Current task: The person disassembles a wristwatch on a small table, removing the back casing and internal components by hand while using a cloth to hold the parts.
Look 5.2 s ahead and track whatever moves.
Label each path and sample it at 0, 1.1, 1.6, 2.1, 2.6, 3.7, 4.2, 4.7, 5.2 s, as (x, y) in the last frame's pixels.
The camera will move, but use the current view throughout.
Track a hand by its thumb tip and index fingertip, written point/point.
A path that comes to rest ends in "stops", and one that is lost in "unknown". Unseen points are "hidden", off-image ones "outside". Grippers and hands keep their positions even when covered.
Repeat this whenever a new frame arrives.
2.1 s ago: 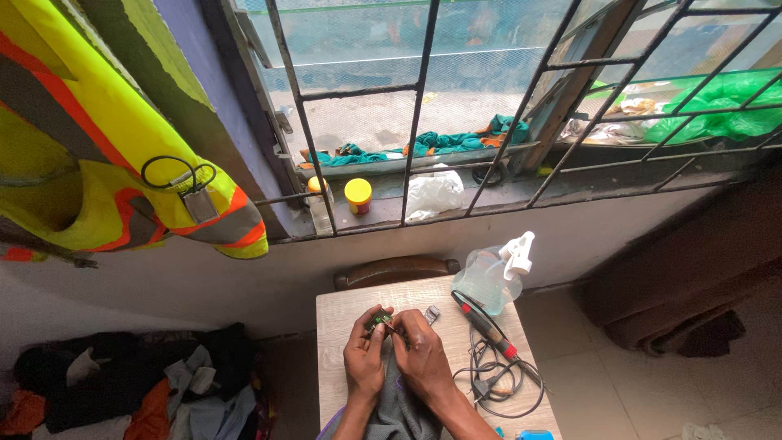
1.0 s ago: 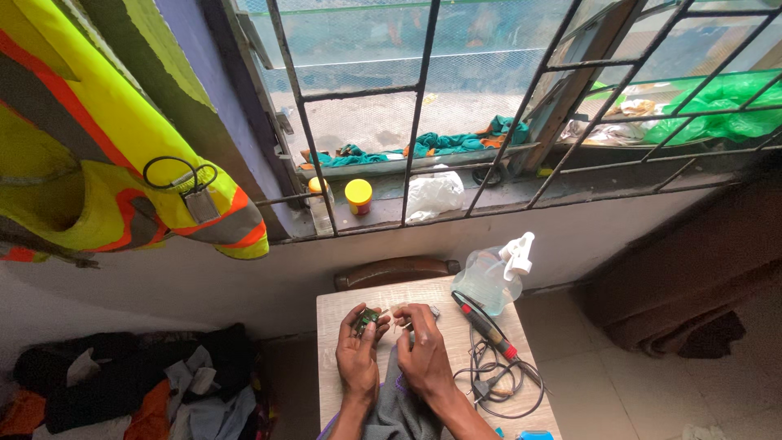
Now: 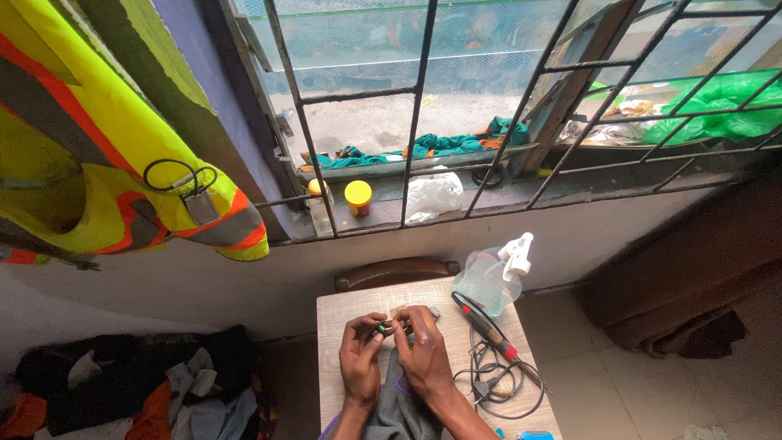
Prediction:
left hand: (380, 338)/(376, 321) (383, 327)/(387, 325) (385, 332)/(387, 322) (378, 329)/(383, 317) (376, 327)/(384, 320) stops

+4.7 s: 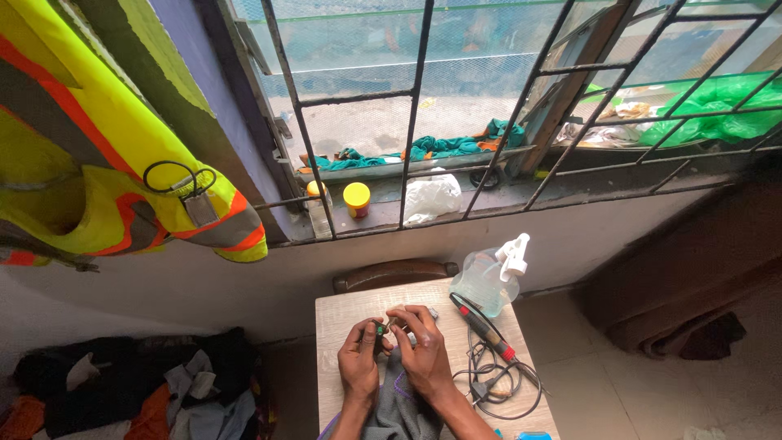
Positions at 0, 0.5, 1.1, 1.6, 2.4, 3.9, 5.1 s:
left hand: (371, 326)/(382, 321) (371, 326)/(383, 320) (370, 326)/(378, 320) (383, 342)/(375, 337) (385, 341)/(376, 339) (382, 338)/(369, 321) (385, 347)/(372, 316)
right hand: (396, 328)/(390, 312) (394, 331)/(387, 314) (388, 335)/(387, 320) (392, 330)/(391, 320) (393, 329)/(391, 322) (395, 331)/(398, 331) (443, 350)/(443, 345)

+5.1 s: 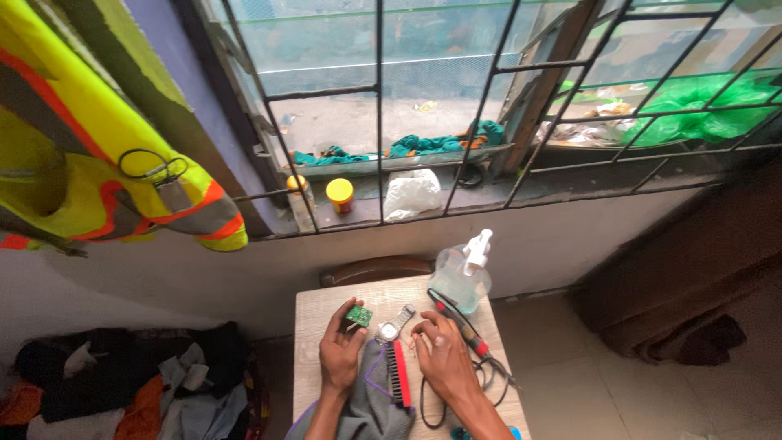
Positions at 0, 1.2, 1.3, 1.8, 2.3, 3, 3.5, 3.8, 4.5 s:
small red component with wire legs: hidden (407, 330) (406, 329) (392, 326) (381, 331) (374, 332) (376, 331) (376, 331) (369, 330)
left hand: (364, 331)/(354, 302) (370, 316)/(366, 307) (372, 316)/(364, 303) (388, 325)/(388, 324) (378, 330)/(381, 330) (373, 328)/(380, 330) stops
right hand: (416, 335)/(417, 331) (408, 328)/(406, 329) (407, 327)/(406, 329) (397, 327)/(398, 322) (387, 337)/(389, 326) (386, 338)/(381, 330) (387, 339)/(382, 322) (381, 338)/(378, 325) (376, 342)/(372, 329)

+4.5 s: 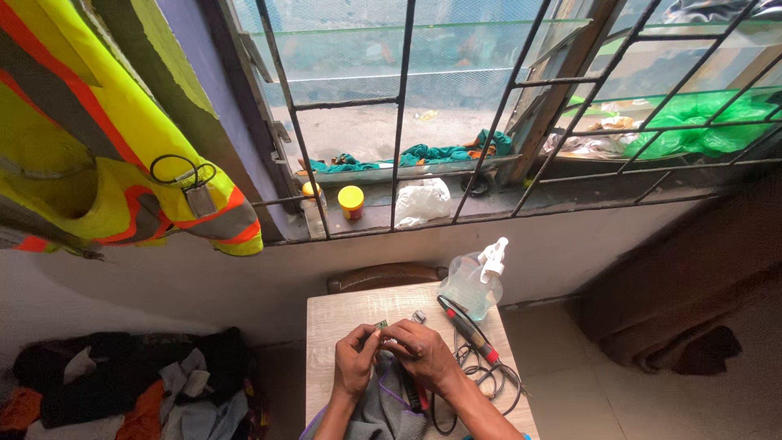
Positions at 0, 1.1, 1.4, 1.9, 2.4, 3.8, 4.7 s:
red brush with black bristles: (417, 394) (417, 394) (417, 394) (417, 394) (417, 394) (417, 394) (443, 349)
small red component with wire legs: (379, 336) (380, 331) (378, 329) (384, 333) (379, 332) (423, 337) (423, 337)
left hand: (378, 333)/(385, 338) (375, 328)/(380, 330) (375, 327)/(378, 328) (379, 332)/(380, 329) (375, 328)/(378, 329) (362, 326)/(374, 323) (378, 332)/(378, 324)
right hand: (387, 347)/(383, 335) (383, 331)/(388, 326) (382, 332)/(383, 334) (384, 333)/(385, 326) (381, 333)/(381, 324) (436, 338)/(434, 329) (454, 341)/(457, 320)

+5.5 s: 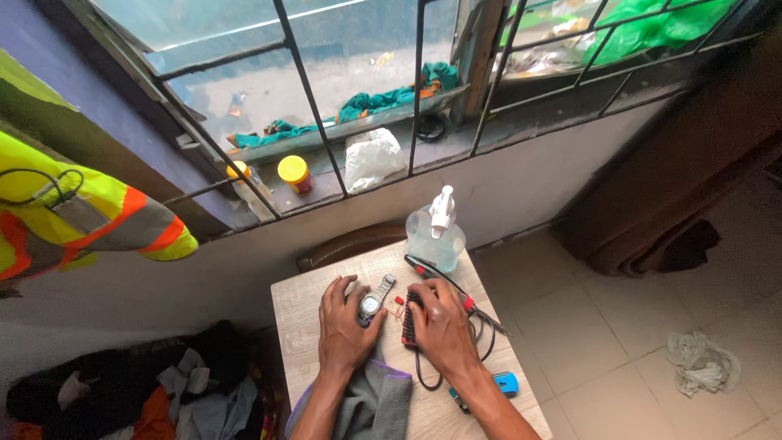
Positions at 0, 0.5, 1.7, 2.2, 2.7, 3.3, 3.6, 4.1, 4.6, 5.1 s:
silver metal wristwatch: (370, 304) (360, 294) (341, 289) (344, 290) (335, 301) (345, 304) (348, 303) (352, 312) (355, 311) (354, 303)
red brush with black bristles: (414, 318) (428, 304) stops
left hand: (382, 313)/(366, 290) (375, 312)/(360, 289) (345, 313)/(344, 304) (341, 311)/(342, 306) (339, 305)/(343, 304) (337, 305)/(345, 307) (339, 306)/(347, 305) (343, 305)/(348, 311) (345, 307)/(346, 305) (342, 304)/(348, 304)
right hand: (412, 305)/(412, 288) (376, 309)/(381, 286) (366, 309)/(358, 288) (372, 306)/(366, 299) (368, 307)/(366, 302) (371, 310)/(368, 298) stops

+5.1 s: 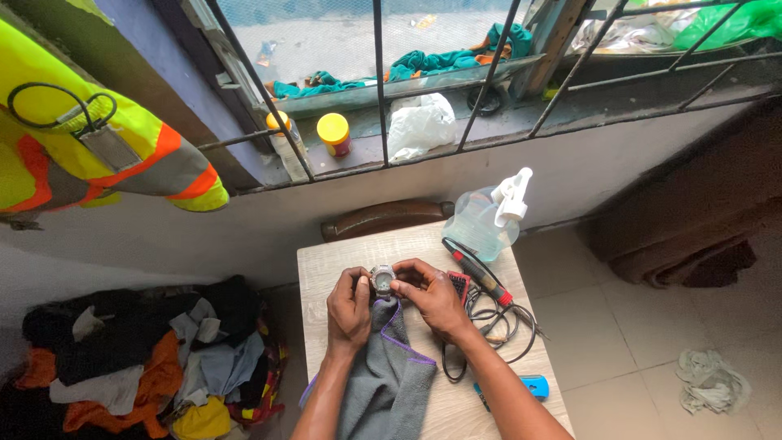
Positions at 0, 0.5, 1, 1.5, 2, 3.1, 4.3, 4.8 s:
silver metal wristwatch: (382, 281) (384, 279) (383, 278) (382, 279) (378, 277) (375, 274) (337, 266) (345, 261)
left hand: (363, 278)/(369, 278) (363, 277)/(371, 277) (357, 277)/(358, 266) (363, 278)/(367, 271) (373, 281)/(376, 274) (378, 288)/(372, 263) (341, 281)/(334, 250) (347, 275)/(343, 248)
right hand: (395, 285)/(391, 272) (395, 284)/(391, 272) (394, 283)/(390, 270) (394, 283)/(389, 270) (397, 280)/(391, 269) (496, 285)/(483, 274) (418, 289)/(416, 278) (372, 298)/(369, 257)

